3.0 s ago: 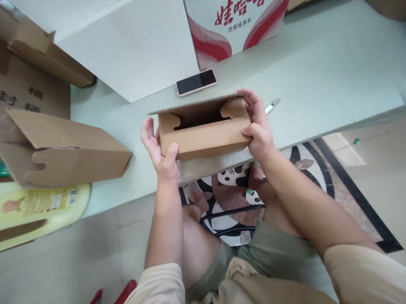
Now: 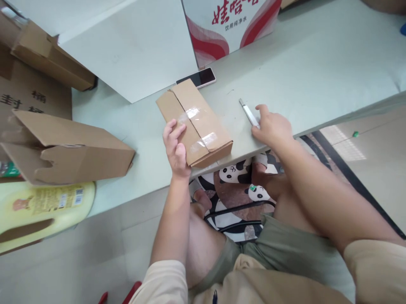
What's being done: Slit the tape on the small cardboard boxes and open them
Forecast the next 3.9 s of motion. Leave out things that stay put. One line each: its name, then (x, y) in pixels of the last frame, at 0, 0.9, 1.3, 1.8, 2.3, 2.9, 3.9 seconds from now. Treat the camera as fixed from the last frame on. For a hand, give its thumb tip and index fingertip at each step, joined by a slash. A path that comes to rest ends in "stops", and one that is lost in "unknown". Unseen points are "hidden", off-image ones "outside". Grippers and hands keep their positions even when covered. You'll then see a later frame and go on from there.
white utility knife: (250, 115) (246, 169) (231, 167) (234, 182) (236, 164) (242, 175) (250, 116)
left hand: (180, 145)/(185, 128) (186, 144)/(192, 125) (186, 143)/(192, 126) (186, 144)/(192, 126) (187, 142)/(192, 126) (186, 145)/(190, 126) (181, 150)/(185, 132)
right hand: (255, 127)/(255, 111) (243, 175)/(229, 176) (229, 173)/(221, 173) (228, 186)/(227, 188) (227, 170)/(222, 174) (234, 180)/(228, 184) (238, 137)/(243, 119)

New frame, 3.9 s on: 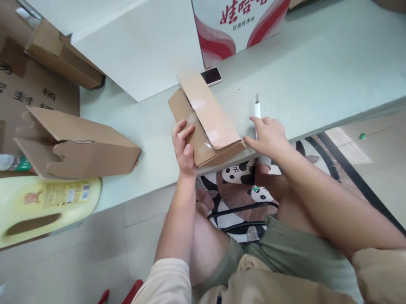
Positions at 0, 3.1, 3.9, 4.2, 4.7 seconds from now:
small brown cardboard box: (206, 122) (206, 106) (232, 113) (247, 132) outside
white utility knife: (258, 114) hidden hidden hidden (231, 128)
left hand: (190, 147)/(194, 129) (172, 133)/(165, 122) (165, 142)/(161, 131) (166, 139)/(166, 134) (171, 135)/(172, 135)
right hand: (245, 136)/(250, 118) (269, 104)/(241, 113) (265, 121)/(259, 127) (293, 124)/(289, 123) outside

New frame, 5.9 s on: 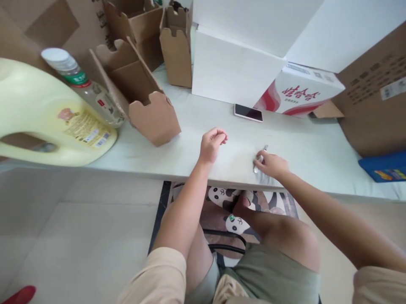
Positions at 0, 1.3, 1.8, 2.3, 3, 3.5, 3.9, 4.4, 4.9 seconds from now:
small brown cardboard box: (138, 93) (264, 108) (275, 143) (255, 141) (251, 142) (250, 147) (233, 137) (248, 113) (260, 136)
white utility knife: (260, 160) (305, 140) (352, 155) (355, 169) (335, 159) (338, 163) (319, 160) (334, 172) (332, 177)
left hand: (225, 136)/(227, 139) (207, 129)/(208, 140) (248, 140)/(249, 125) (253, 134)/(243, 134) (244, 139)/(236, 117) (239, 139)/(240, 125) (218, 128)/(222, 118) (230, 128)/(234, 144) (240, 139)/(233, 128)
right hand: (256, 160)/(258, 157) (293, 136)/(299, 136) (302, 148)/(284, 140) (312, 163)/(294, 156) (292, 159)/(304, 142) (294, 161)/(291, 156) (287, 155)/(282, 149) (283, 170)/(284, 148) (286, 175)/(278, 163)

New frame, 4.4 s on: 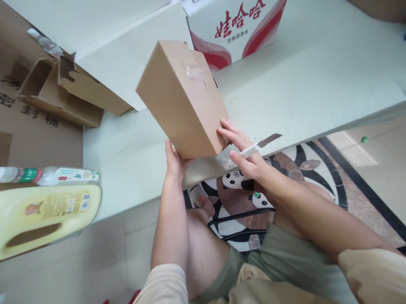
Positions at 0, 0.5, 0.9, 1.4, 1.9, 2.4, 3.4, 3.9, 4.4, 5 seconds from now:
small brown cardboard box: (184, 100) (203, 121) (202, 128) (199, 128) (199, 129) (202, 127) (205, 127) (208, 128) (212, 130) (224, 133)
white utility knife: (252, 149) (251, 159) (276, 141) (245, 125) (272, 130) (246, 176) (246, 176) (260, 186) (265, 146) (268, 120)
left hand: (164, 135)/(189, 142) (181, 139)/(174, 130) (183, 147)/(188, 130) (179, 147)/(186, 130) (179, 147)/(187, 131) (184, 148)/(191, 129) (186, 146)/(191, 129) (188, 147)/(195, 130) (197, 149)/(202, 132) (205, 155)/(208, 137)
right hand: (228, 156)/(216, 129) (231, 162)/(216, 152) (256, 140)/(237, 138) (245, 125)/(250, 121) (257, 124)/(257, 121) (239, 169)/(233, 172) (233, 169)/(227, 170) (247, 178)/(240, 181) unknown

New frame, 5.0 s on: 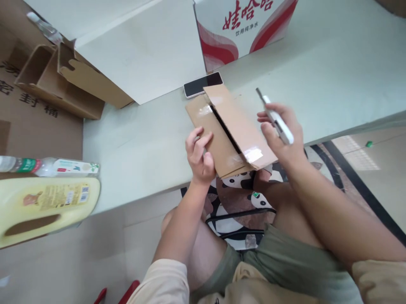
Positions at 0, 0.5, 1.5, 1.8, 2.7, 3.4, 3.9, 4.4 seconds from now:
small brown cardboard box: (228, 131) (214, 123) (210, 124) (210, 123) (210, 123) (214, 115) (215, 116) (230, 144)
white utility knife: (276, 120) (264, 124) (262, 123) (261, 123) (256, 131) stops
left hand: (208, 154)/(212, 135) (178, 136)/(184, 134) (171, 140)/(167, 138) (171, 140)/(168, 138) (171, 139)/(168, 137) (179, 139)/(176, 126) (177, 136)/(176, 132) (189, 143)/(185, 142)
right hand: (263, 124)/(265, 108) (252, 129)/(254, 113) (252, 140)/(258, 117) (252, 144)/(254, 121) (242, 153)/(233, 139) (238, 140)/(251, 126) (248, 129)/(250, 129) (289, 118)/(270, 123)

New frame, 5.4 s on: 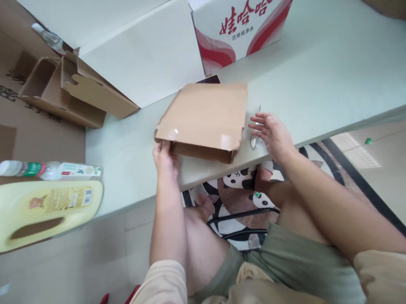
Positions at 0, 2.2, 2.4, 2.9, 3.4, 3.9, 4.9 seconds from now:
small brown cardboard box: (204, 120) outside outside stops
small brown cardboard box: (96, 88) (96, 88) (96, 88) (96, 88) (96, 88) (109, 97) (219, 146)
white utility knife: (255, 131) (255, 131) (255, 131) (234, 123) (89, 104) (74, 94) (265, 115)
left hand: (169, 136)/(165, 129) (183, 144)/(186, 145) (182, 143)/(185, 144) (170, 147)/(175, 149) (147, 148)/(150, 152) (139, 149)/(139, 151) (174, 143)/(167, 127)
right hand: (262, 116)/(256, 118) outside/(352, 43) (282, 95)/(284, 102) (239, 141)/(240, 131) (119, 118)/(127, 123) (110, 107)/(114, 109) (241, 124)/(245, 113)

